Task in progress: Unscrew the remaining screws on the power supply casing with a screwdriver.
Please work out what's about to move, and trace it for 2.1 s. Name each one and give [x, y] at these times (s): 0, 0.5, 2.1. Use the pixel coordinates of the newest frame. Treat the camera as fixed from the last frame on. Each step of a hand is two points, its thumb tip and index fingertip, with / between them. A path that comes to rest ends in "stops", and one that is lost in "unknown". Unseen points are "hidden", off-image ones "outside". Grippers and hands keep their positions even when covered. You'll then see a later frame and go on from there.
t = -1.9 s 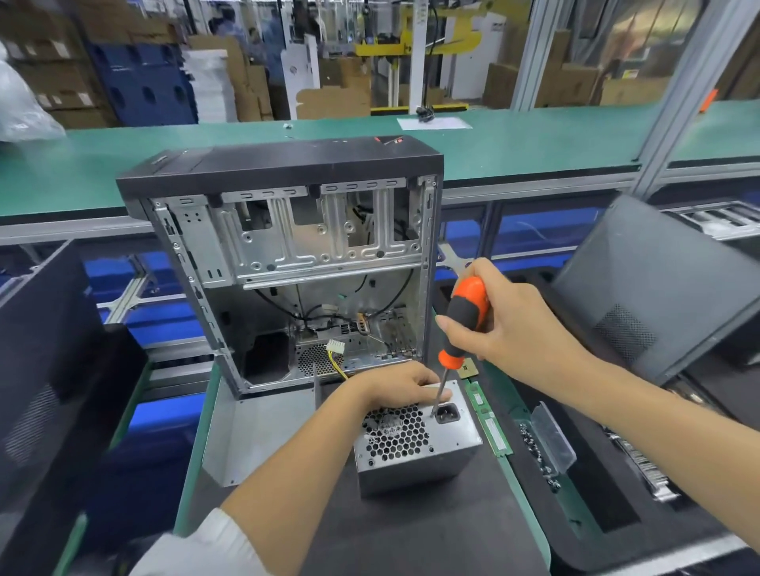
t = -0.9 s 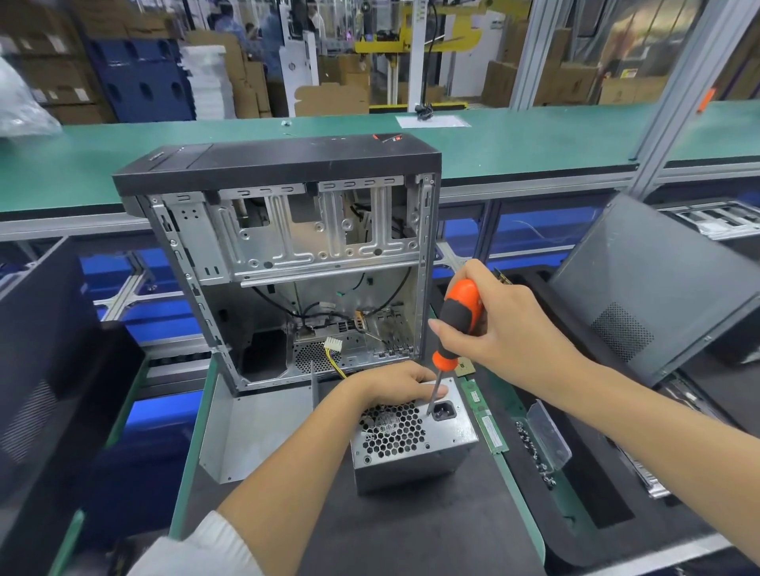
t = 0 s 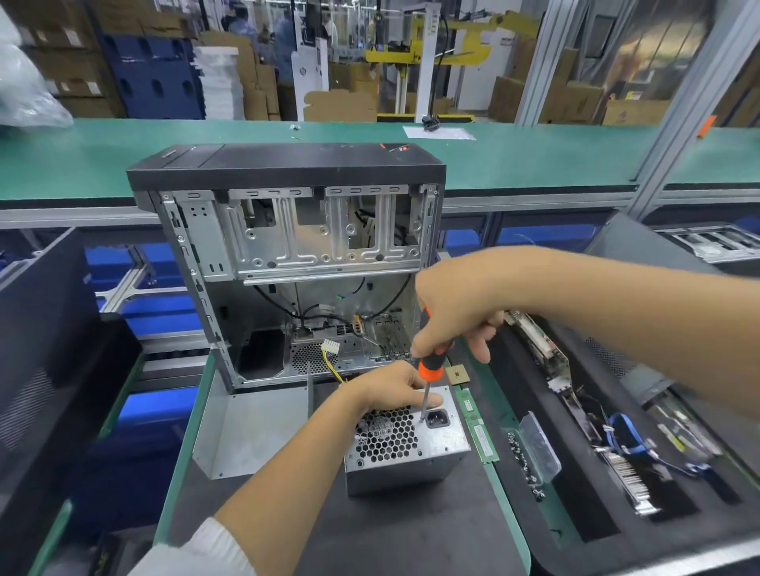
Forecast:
orange and black screwdriver: [433, 356] [453, 365] [456, 361]
right hand: [415, 349]/[446, 347] [435, 354]/[461, 368] [441, 355]/[454, 357]

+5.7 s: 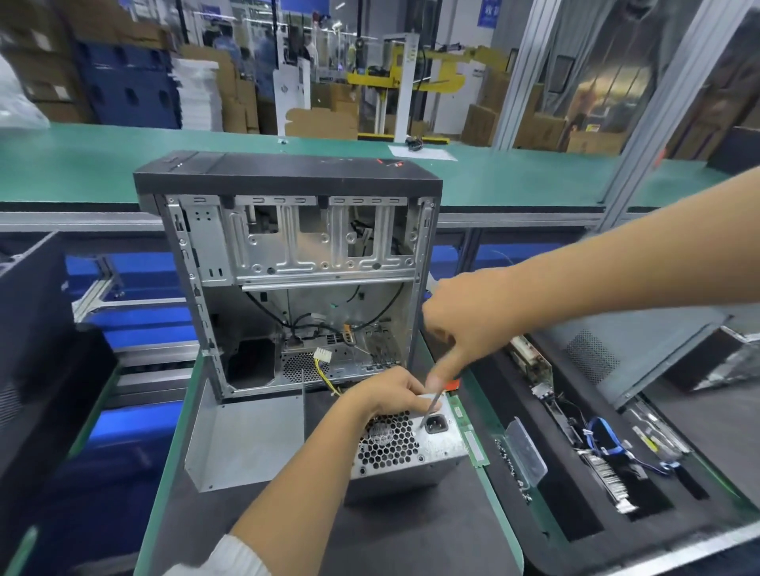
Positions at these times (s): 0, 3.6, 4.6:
orange and black screwdriver: [452, 381] [434, 350] [439, 366]
left hand: [441, 405]/[416, 413] [428, 377]/[444, 381] [435, 385]/[449, 389]
right hand: [431, 383]/[471, 337] [446, 350]/[453, 330] [447, 337]/[436, 342]

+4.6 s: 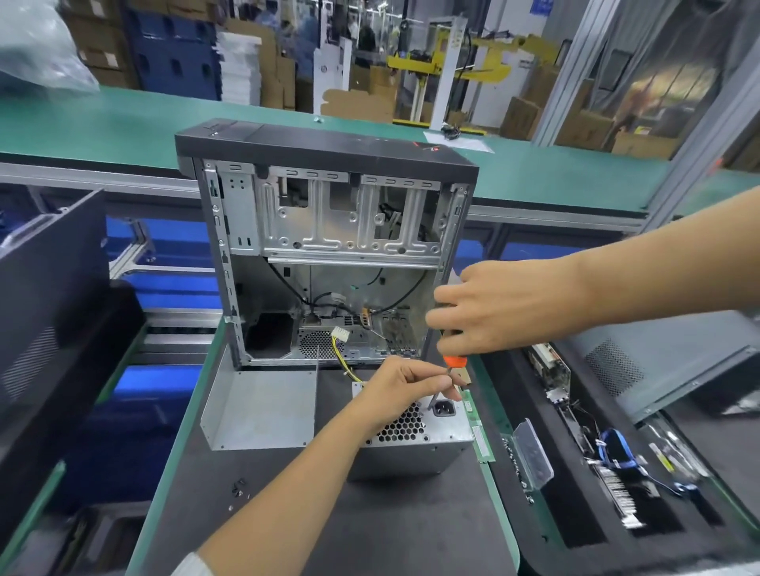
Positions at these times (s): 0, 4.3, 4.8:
left hand: [449, 375]/[464, 379] [438, 397]/[430, 391] [448, 392]/[433, 402]
right hand: [468, 327]/[456, 331] [474, 344]/[464, 357] [448, 352]/[475, 328]

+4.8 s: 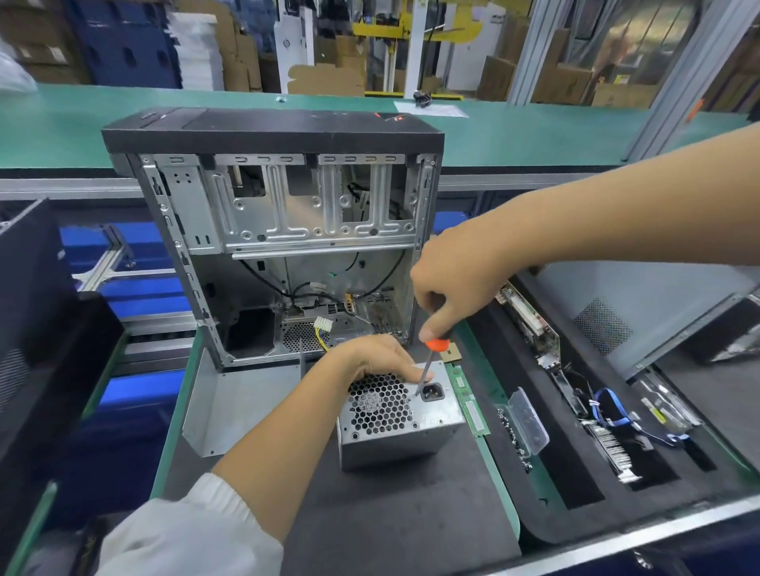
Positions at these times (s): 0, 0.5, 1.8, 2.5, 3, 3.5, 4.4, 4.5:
orange and black screwdriver: [439, 334] [439, 326] [495, 341] [496, 340] [492, 340] [485, 346] [477, 333] [474, 326]
left hand: [434, 373]/[421, 385] [433, 377]/[417, 386] [446, 381]/[448, 382] [450, 383]/[443, 380] [447, 381]/[440, 379] [451, 382]/[442, 378] [451, 378]/[444, 381] [451, 372]/[461, 358]
right hand: [424, 336]/[452, 308] [438, 306]/[423, 304] [489, 344]/[502, 340] [489, 336]/[508, 336] [488, 331]/[504, 335] [485, 335]/[489, 328] [445, 307]/[484, 287] [466, 321]/[456, 302]

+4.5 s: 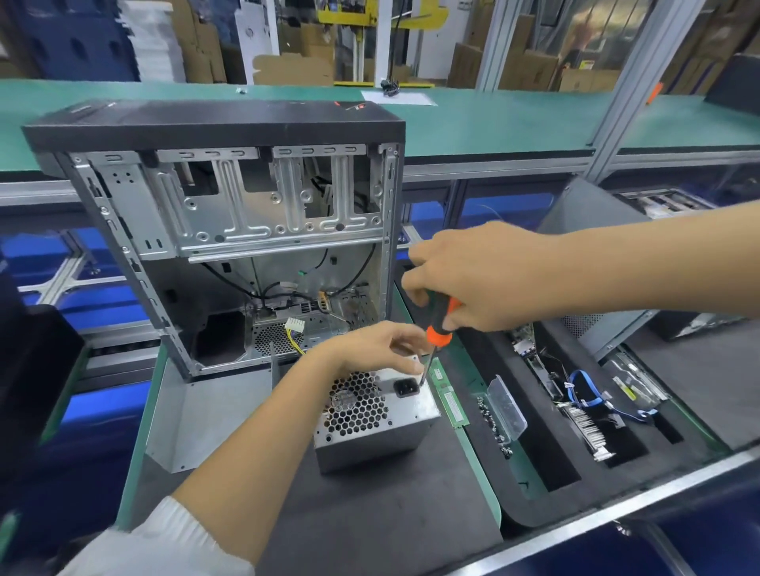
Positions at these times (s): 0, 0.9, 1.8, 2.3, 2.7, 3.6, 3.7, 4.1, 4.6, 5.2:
orange and black screwdriver: [442, 321] [445, 313] [448, 315] [445, 309] [442, 311] [454, 291] [455, 291] [431, 274] [379, 317] [360, 322]
left hand: [425, 367]/[435, 352] [453, 351]/[453, 344] [455, 354]/[450, 344] [445, 345]/[452, 341] [449, 349]/[455, 340] [425, 387]/[406, 373] [430, 385]/[411, 374] [381, 365]/[375, 366] [217, 477]/[234, 465] [241, 430]/[260, 438]
right hand: [434, 316]/[423, 297] [416, 289]/[455, 274] [419, 288]/[449, 272] [440, 289]/[440, 286] [431, 294]/[447, 280] [427, 276]/[461, 265] [426, 275]/[459, 265] [408, 252]/[441, 245] [350, 303]/[374, 292] [331, 323]/[351, 294]

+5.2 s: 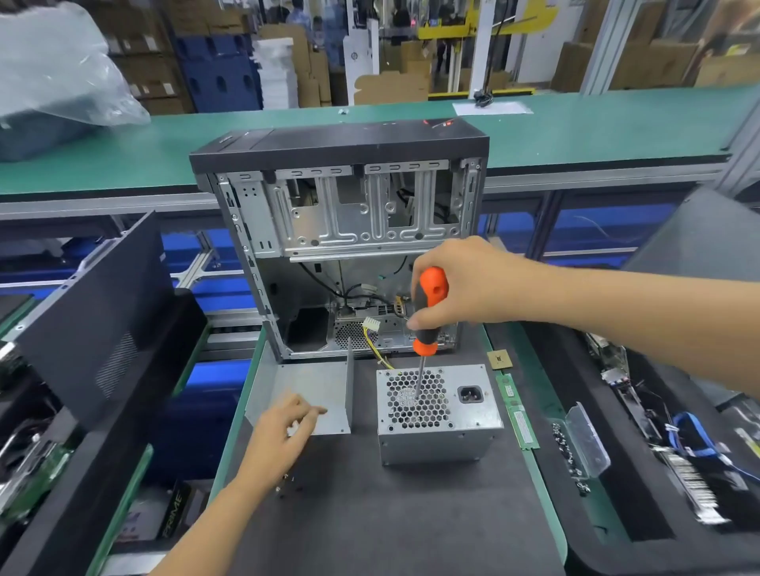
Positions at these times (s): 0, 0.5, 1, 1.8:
orange and black screwdriver: [427, 325] [487, 322] stops
left hand: [317, 410]/[333, 420] [470, 356]/[455, 367] [475, 366]/[439, 374] [473, 363]/[437, 362]
right hand: [401, 323]/[422, 299] [461, 300]/[500, 301] [471, 302]/[500, 302] [471, 302]/[498, 298]

